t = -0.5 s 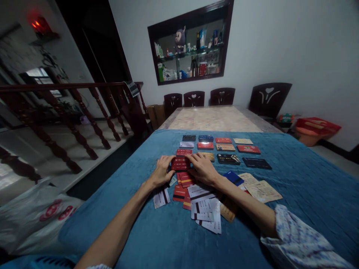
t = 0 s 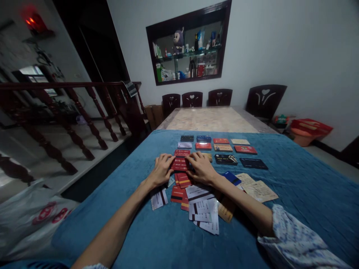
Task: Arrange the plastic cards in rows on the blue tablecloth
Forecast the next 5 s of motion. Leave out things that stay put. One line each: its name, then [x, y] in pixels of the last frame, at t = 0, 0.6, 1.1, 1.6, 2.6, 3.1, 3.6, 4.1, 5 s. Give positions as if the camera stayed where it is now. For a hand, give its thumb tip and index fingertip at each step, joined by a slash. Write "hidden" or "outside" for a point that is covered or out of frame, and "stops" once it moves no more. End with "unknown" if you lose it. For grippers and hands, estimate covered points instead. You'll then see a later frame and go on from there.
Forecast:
red plastic card: [179, 164] [180, 157] [182, 152] stops
white card with magnetic stripe: [159, 199] [159, 199] [159, 199] [159, 199] [159, 199] [159, 199] [159, 199] [159, 199] [165, 182]
left hand: [171, 169]/[177, 158] [172, 163]/[178, 153] [175, 158]/[180, 151] [176, 157]/[180, 154] [175, 158]/[182, 149] [175, 159]/[181, 149] [168, 164]/[169, 156] [166, 184]/[156, 184] [164, 188]/[163, 179]
right hand: [187, 171]/[185, 159] [187, 164]/[187, 156] [188, 158]/[189, 154] stops

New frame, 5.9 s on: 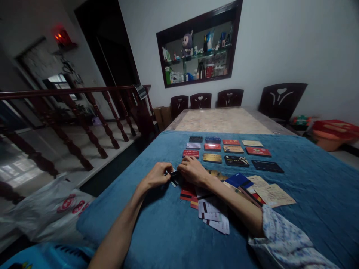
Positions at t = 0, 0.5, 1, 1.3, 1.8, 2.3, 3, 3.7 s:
white card with magnetic stripe: [174, 173] [175, 169] [175, 168] [176, 166] [177, 164] [181, 161] [188, 151] [193, 144]
left hand: [169, 175]/[172, 176] [167, 171]/[171, 168] [168, 172]/[171, 165] [170, 169]/[171, 163] [171, 170]/[175, 159] [175, 167]/[178, 157] [181, 157]/[185, 151] [188, 149]/[190, 145]
right hand: [180, 171]/[178, 172] [184, 167]/[179, 164] [186, 167]/[179, 162] [186, 169]/[179, 160] [186, 168]/[182, 156] [190, 166]/[185, 155] [195, 158]/[194, 151] [199, 149]/[199, 146]

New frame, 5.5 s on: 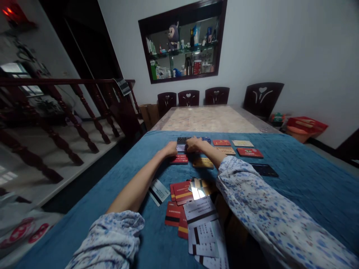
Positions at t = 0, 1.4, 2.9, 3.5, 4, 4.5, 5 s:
gold plastic card: [243, 232] [243, 232] [243, 232] [246, 219] [245, 217] [240, 205] [230, 188]
left hand: [174, 153]/[177, 150] [191, 167]/[195, 169] [246, 233]/[232, 214] [231, 220]/[230, 215] [231, 216]/[226, 217] [220, 198]/[221, 200] [209, 186]/[216, 186]
right hand: [189, 152]/[187, 148] [213, 168]/[212, 169] [252, 221]/[243, 212] [245, 215]/[239, 207] [244, 211]/[237, 205] [244, 197]/[232, 194] [236, 184]/[231, 178]

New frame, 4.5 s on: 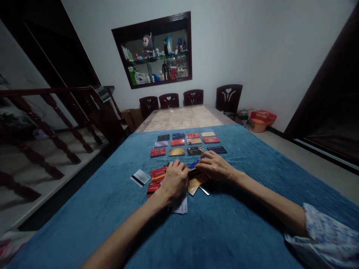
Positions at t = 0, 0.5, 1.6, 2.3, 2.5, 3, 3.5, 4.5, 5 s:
gold plastic card: [193, 171] [188, 163] [181, 159] [182, 161] [182, 160] [180, 158] [176, 153] stops
left hand: [186, 173]/[188, 175] [179, 167]/[184, 166] [173, 165]/[176, 163] [173, 168]/[178, 155] [174, 167]/[178, 155] [173, 168]/[174, 155] [170, 159]/[173, 150] [171, 157]/[173, 155] [171, 157]/[172, 155]
right hand: [200, 168]/[194, 169] [197, 162]/[194, 159] [190, 158]/[186, 158] [189, 159]/[185, 158] [188, 159]/[184, 157] [187, 164]/[183, 153] [184, 158]/[183, 150] [184, 156]/[184, 153] [185, 156]/[184, 155]

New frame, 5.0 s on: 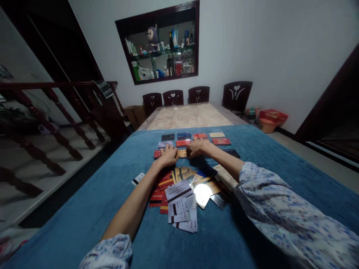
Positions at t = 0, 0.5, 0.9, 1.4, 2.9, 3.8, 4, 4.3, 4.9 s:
white card with magnetic stripe: [178, 191] [178, 191] [178, 191] [178, 191] [177, 194] [176, 184] [174, 180] [171, 177] [171, 174]
left hand: [175, 159]/[177, 156] [175, 159]/[177, 156] [175, 159]/[177, 155] [172, 162]/[177, 160] [176, 204]/[176, 195] [167, 185]/[171, 187] [166, 180]/[171, 178] [162, 179]/[170, 170] [161, 178]/[168, 167]
right hand: [192, 158]/[190, 157] [192, 156]/[190, 157] [191, 158]/[190, 153] [189, 156]/[189, 158] [193, 195]/[183, 190] [185, 177]/[184, 181] [182, 173]/[182, 175] [182, 171]/[177, 170] [182, 173]/[173, 166]

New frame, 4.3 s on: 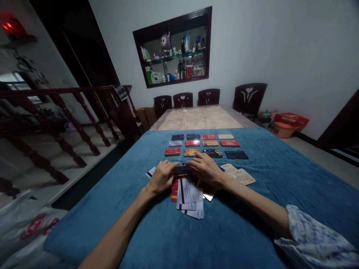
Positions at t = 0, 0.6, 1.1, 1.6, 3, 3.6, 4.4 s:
white card with magnetic stripe: [182, 170] [182, 167] [183, 166] [183, 165] [174, 145] stops
left hand: [173, 172]/[180, 165] [172, 171]/[179, 163] [174, 170]/[178, 161] [174, 172]/[178, 158] [168, 151]/[171, 145] [170, 147]/[171, 143] [170, 148]/[172, 146]
right hand: [191, 166]/[186, 166] [191, 168]/[182, 162] [192, 170]/[184, 159] [191, 170]/[185, 157] [180, 151]/[180, 145] [180, 146]/[181, 143] [181, 146]/[180, 142]

